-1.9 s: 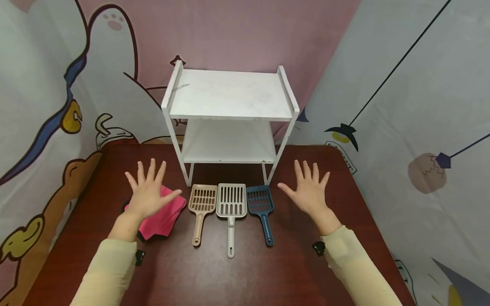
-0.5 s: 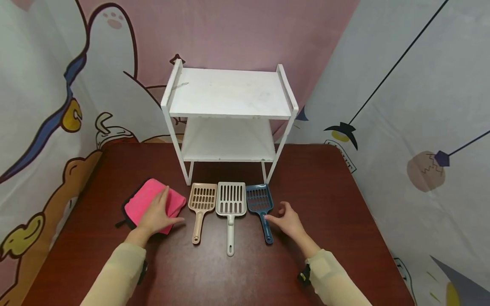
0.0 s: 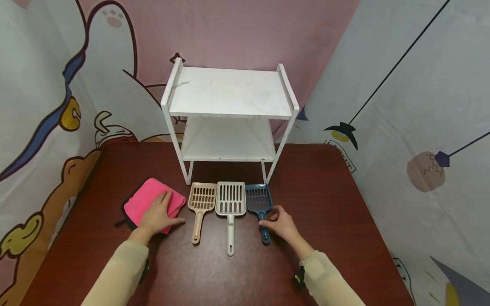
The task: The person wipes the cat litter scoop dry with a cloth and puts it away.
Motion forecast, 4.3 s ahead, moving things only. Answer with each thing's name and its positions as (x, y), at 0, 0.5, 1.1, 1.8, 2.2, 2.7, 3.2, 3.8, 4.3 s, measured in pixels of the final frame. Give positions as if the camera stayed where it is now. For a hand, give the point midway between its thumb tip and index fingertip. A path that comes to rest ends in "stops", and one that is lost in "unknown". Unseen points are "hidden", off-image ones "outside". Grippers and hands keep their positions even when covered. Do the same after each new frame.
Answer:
pink and black cloth: (154, 205) (152, 204) (148, 201) (150, 201) (161, 200) (171, 197) (198, 195) (214, 196) hidden
blue litter scoop: (260, 205) (259, 203) (263, 202) (265, 200) (262, 195) (251, 197) (235, 201) stops
left hand: (181, 205) (177, 203) (165, 196) (156, 184) (169, 181) (182, 180) (210, 181) (234, 205) unknown
right hand: (272, 216) (271, 219) (279, 216) (284, 212) (283, 210) (273, 210) (260, 210) (256, 207) (255, 210)

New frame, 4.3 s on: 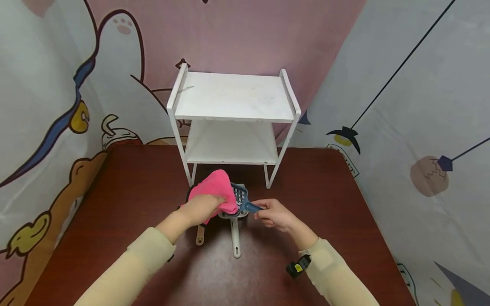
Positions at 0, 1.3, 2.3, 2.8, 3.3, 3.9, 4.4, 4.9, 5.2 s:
pink and black cloth: hidden (218, 202) (209, 198) (199, 192) (208, 201) (215, 202) (203, 192) (214, 192) (224, 194)
blue litter scoop: (240, 201) (237, 215) (233, 205) (240, 202) (239, 203) (243, 204) (239, 197) (239, 200) (240, 206)

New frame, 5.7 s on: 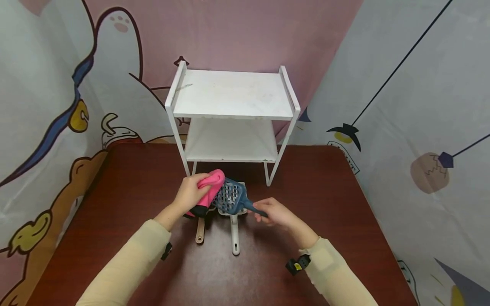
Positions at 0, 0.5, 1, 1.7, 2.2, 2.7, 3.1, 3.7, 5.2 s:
pink and black cloth: (207, 192) (206, 197) (207, 200) (197, 191) (186, 189) (172, 188) (166, 187) (156, 187) (159, 189)
blue litter scoop: (234, 198) (241, 192) (241, 193) (241, 187) (241, 190) (242, 185) (244, 175) (247, 145) (268, 101)
left hand: (217, 183) (221, 192) (223, 190) (207, 178) (192, 175) (176, 173) (170, 173) (157, 172) (159, 174)
right hand: (256, 210) (259, 206) (259, 208) (265, 205) (268, 206) (272, 198) (276, 189) (282, 161) (291, 120)

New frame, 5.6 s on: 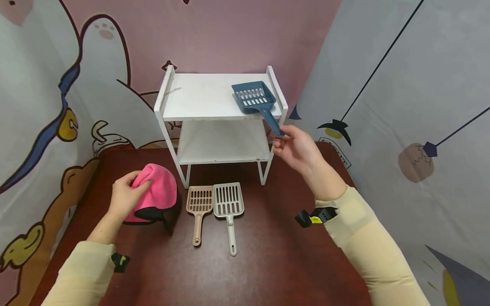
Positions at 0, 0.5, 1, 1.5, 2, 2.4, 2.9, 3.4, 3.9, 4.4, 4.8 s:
blue litter scoop: (256, 101) (257, 95) (257, 94) (257, 90) stops
right hand: (283, 126) (277, 120) (279, 122) (276, 116) (274, 112) (270, 134) (256, 186) (244, 214) (237, 226) (233, 226) (239, 218)

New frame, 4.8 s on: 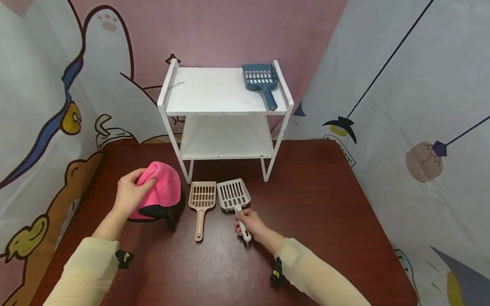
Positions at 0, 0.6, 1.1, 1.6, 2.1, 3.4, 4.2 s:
pink and black cloth: (158, 190) (159, 189) (162, 189) (165, 187) (178, 187) (200, 201) (193, 186)
white litter scoop: (235, 201) (241, 196) (240, 194) (237, 196) (231, 197) (225, 200) (224, 205)
left hand: (159, 176) (160, 174) (163, 173) (169, 172) (184, 174) (222, 207) (202, 178)
right hand: (241, 215) (251, 210) (255, 208) (258, 212) (254, 210) (248, 209) (249, 213)

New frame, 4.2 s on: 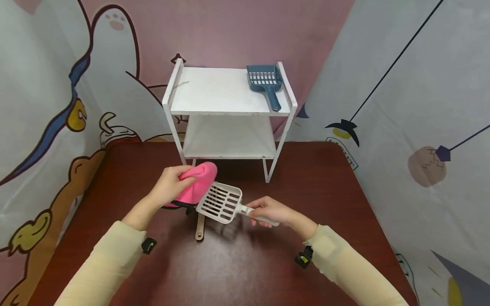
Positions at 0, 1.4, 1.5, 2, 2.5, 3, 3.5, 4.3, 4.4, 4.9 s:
pink and black cloth: (195, 184) (200, 191) (199, 190) (186, 190) (189, 195) (209, 196) (198, 188) (189, 183) (197, 183) (214, 190)
white litter scoop: (226, 205) (225, 207) (226, 206) (233, 194) (234, 196) (237, 198) (232, 196) (234, 190) (234, 190) (233, 200)
left hand: (204, 177) (215, 190) (214, 188) (194, 179) (201, 184) (225, 195) (210, 186) (195, 173) (202, 175) (233, 192)
right hand: (251, 213) (248, 215) (249, 214) (259, 212) (260, 208) (255, 209) (259, 210) (259, 207) (259, 207) (249, 208)

